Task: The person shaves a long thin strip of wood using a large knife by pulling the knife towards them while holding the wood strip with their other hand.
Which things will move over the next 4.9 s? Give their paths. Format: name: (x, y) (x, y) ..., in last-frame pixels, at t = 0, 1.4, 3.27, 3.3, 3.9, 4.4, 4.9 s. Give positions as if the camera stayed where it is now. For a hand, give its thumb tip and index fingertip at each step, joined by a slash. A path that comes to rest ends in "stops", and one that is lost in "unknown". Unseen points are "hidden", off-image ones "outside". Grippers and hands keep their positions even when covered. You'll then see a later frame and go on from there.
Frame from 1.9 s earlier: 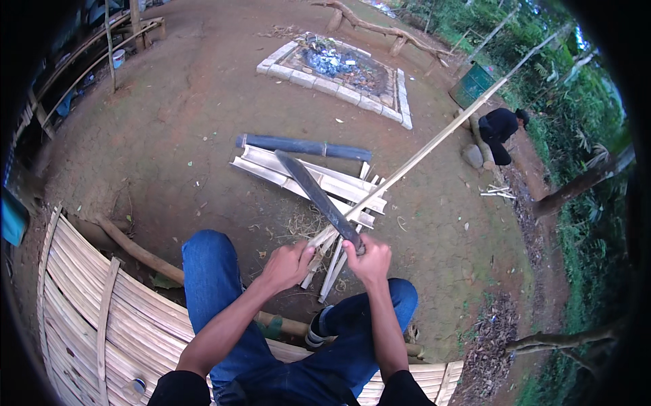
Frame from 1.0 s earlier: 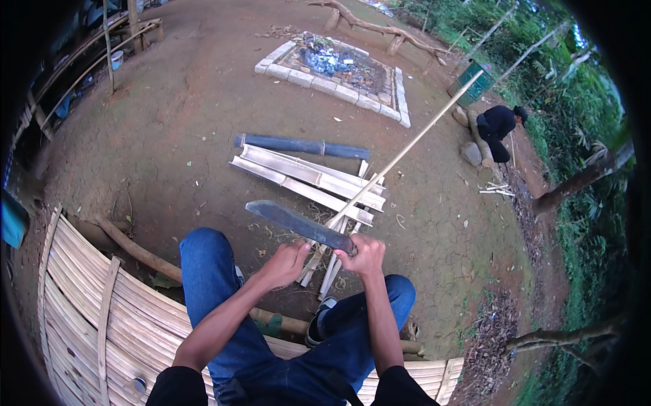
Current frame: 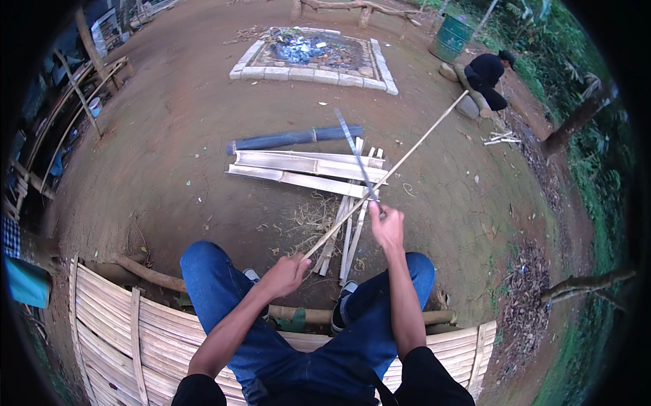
long thin bamboo strip: (382, 180) (345, 153) (347, 162) (348, 161) (334, 161) (328, 152) (335, 162)
large knife (machete): (361, 167) (343, 177) (288, 225) (287, 227) (294, 211) (280, 237) (278, 244)
left hand: (307, 260)/(301, 266) (299, 249)/(297, 265) (306, 252)/(302, 249) (306, 251)/(303, 248) (299, 247)/(293, 254) (296, 247)/(291, 253) (298, 247)/(296, 247)
right hand: (369, 203)/(376, 208) (355, 217)/(361, 220) (316, 249)/(336, 245) (315, 251)/(335, 246) (315, 244)/(333, 245) (310, 254)/(330, 249) (309, 257)/(328, 251)

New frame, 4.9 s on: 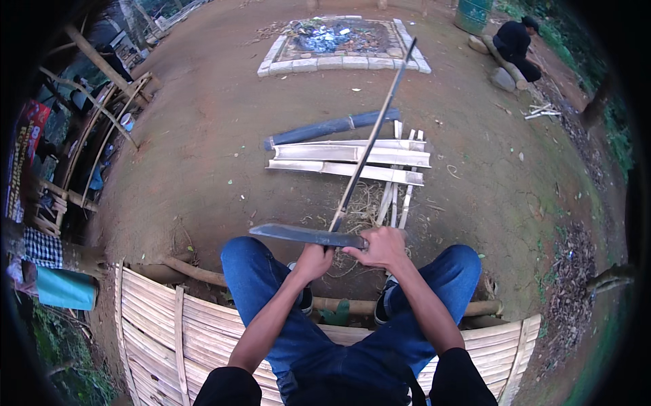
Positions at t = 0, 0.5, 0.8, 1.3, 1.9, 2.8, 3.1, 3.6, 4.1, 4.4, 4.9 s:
long thin bamboo strip: (367, 149) (382, 158) (394, 157) (399, 158) (406, 153) (406, 158) (410, 145) (389, 133) (338, 158) (317, 181) (283, 187)
large knife (machete): (315, 236) (326, 220) (350, 188) (394, 154) (326, 234) (416, 148) (323, 248) (327, 224) (396, 161) (348, 185) (330, 202)
left hand: (335, 239)/(334, 239) (339, 245)/(334, 248) (341, 249)/(336, 251) (345, 250)/(339, 254) (343, 247)/(342, 242) (340, 258)/(333, 262) (338, 253)/(338, 248) (345, 235)/(346, 234) (332, 226)/(333, 242) (325, 216)/(330, 229) (311, 220)/(319, 228)
right hand: (347, 248)/(367, 242) (353, 236)/(374, 234) (367, 218)/(384, 225) (400, 190)/(407, 202) (358, 243)/(381, 234) (415, 188)/(419, 196) (355, 261)/(378, 245) (359, 240)/(383, 230) (399, 193)/(401, 216) (355, 228)/(362, 240) (332, 253)/(332, 253)

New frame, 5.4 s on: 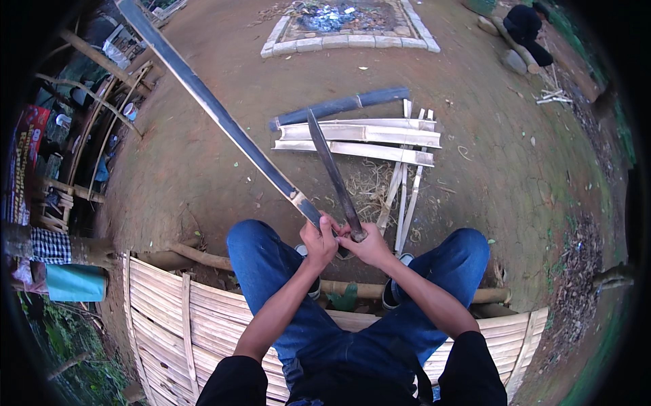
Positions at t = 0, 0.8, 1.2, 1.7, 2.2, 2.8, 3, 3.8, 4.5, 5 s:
long thin bamboo strip: (244, 142) (246, 121) (247, 115) (255, 119) (241, 123) (234, 127) (250, 136) (278, 148) (316, 160) (326, 190)
large knife (machete): (336, 178) (366, 172) (369, 173) (355, 177) (350, 176) (374, 161) (388, 165) (346, 183) (351, 180) (354, 192)
left hand: (324, 215)/(329, 221) (330, 214)/(336, 222) (332, 215)/(336, 221) (336, 223)/(338, 230) (332, 217)/(336, 225) (324, 209)/(327, 213) (321, 202)/(326, 207) (324, 206)/(334, 213) (336, 204)/(345, 209) (339, 211)/(345, 219)
right hand: (338, 239)/(343, 236) (352, 227)/(354, 228) (350, 229)/(352, 228) (344, 238)/(346, 239) (344, 235)/(349, 238) (359, 214)/(363, 219) (366, 207)/(371, 216) (341, 235)/(344, 238) (343, 235)/(349, 238) (342, 231)/(350, 236)

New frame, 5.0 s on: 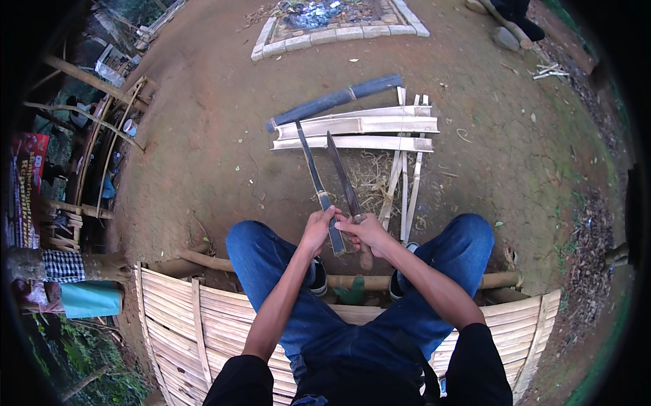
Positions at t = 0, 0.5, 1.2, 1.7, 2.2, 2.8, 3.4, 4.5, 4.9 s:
long thin bamboo strip: (318, 186) (308, 132) (427, 165) (418, 164) (341, 134) (323, 138) (351, 129) (353, 127) (363, 130)
large knife (machete): (346, 185) (355, 159) (375, 156) (376, 156) (402, 141) (304, 216) (314, 204) (327, 182) (341, 166)
left hand: (333, 205)/(341, 212) (335, 207)/(342, 202) (349, 232)/(349, 213) (353, 241)/(340, 246) (310, 208)/(325, 219) (315, 211)/(323, 220) (321, 216)/(330, 222) (320, 215)/(327, 226) (325, 217)/(326, 232)
right hand: (338, 225)/(345, 229) (344, 211)/(344, 206) (368, 201)/(364, 193) (371, 193)/(369, 194) (404, 175)/(385, 190) (336, 237)/(351, 233) (347, 228)/(363, 223) (353, 208)/(373, 207) (360, 196)/(375, 198)

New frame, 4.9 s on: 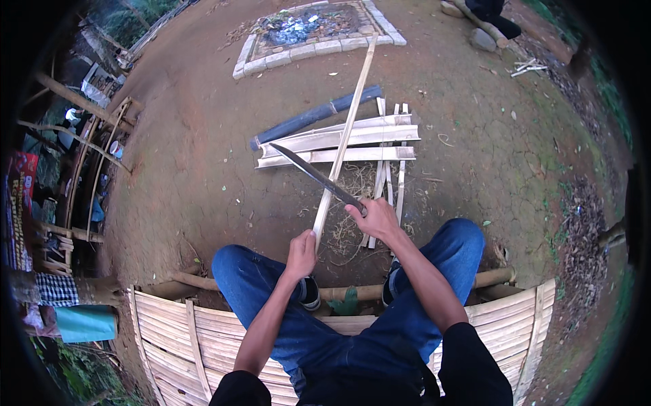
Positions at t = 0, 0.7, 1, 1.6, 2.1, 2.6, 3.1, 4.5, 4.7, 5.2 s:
long thin bamboo strip: (343, 144) (346, 138) (351, 128) (357, 132) (359, 136) (342, 127) (343, 127) (348, 133) (361, 133) (316, 123)
large knife (machete): (323, 182) (302, 230) (305, 227) (310, 202) (306, 227) (302, 223) (301, 226) (298, 237) (301, 237) (334, 164)
left hand: (312, 233)/(314, 247) (326, 244)/(322, 251) (323, 247)/(320, 246) (331, 236)/(330, 249) (333, 244)/(331, 255) (324, 236)/(324, 245) (326, 243)/(326, 250) (323, 246)/(326, 246) (322, 237)/(324, 231) (314, 231)/(314, 244)
right hand: (344, 209)/(359, 210) (336, 241)/(356, 227) (335, 242)/(360, 221) (341, 225)/(365, 213) (338, 241)/(357, 223) (335, 240)/(355, 227) (335, 241)/(356, 231) (334, 247)/(352, 234) (338, 247)/(355, 229) (359, 198)/(375, 202)

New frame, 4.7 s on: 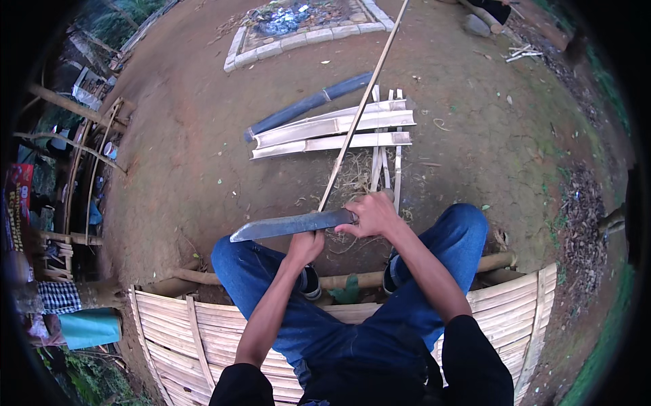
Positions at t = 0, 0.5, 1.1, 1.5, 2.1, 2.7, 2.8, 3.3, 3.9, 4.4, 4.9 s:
long thin bamboo strip: (358, 117) (312, 108) (336, 103) (301, 104) (324, 103) (362, 114) (359, 113) (330, 109) (326, 112) (331, 114) (338, 111)
large knife (machete): (300, 223) (331, 148) (294, 214) (361, 118) (299, 176) (332, 136) (339, 133) (301, 176) (286, 232) (296, 197) (305, 179)
left hand: (321, 223)/(323, 217) (313, 217)/(313, 230) (314, 213)/(315, 212) (310, 214)/(312, 228) (317, 221)/(315, 232) (324, 224)/(319, 233) (326, 226)/(323, 234) (321, 223)/(316, 235) (315, 224)/(316, 226) (312, 221)/(312, 224) (317, 225)/(315, 231)
right hand: (337, 233)/(354, 213) (357, 182)/(374, 186) (329, 225)/(350, 207) (375, 161)/(379, 170) (332, 199)/(353, 195) (355, 175)/(371, 177) (359, 176)/(370, 181) (333, 206)/(356, 203) (325, 240)/(346, 222) (332, 217)/(353, 204) (337, 204)/(357, 197)

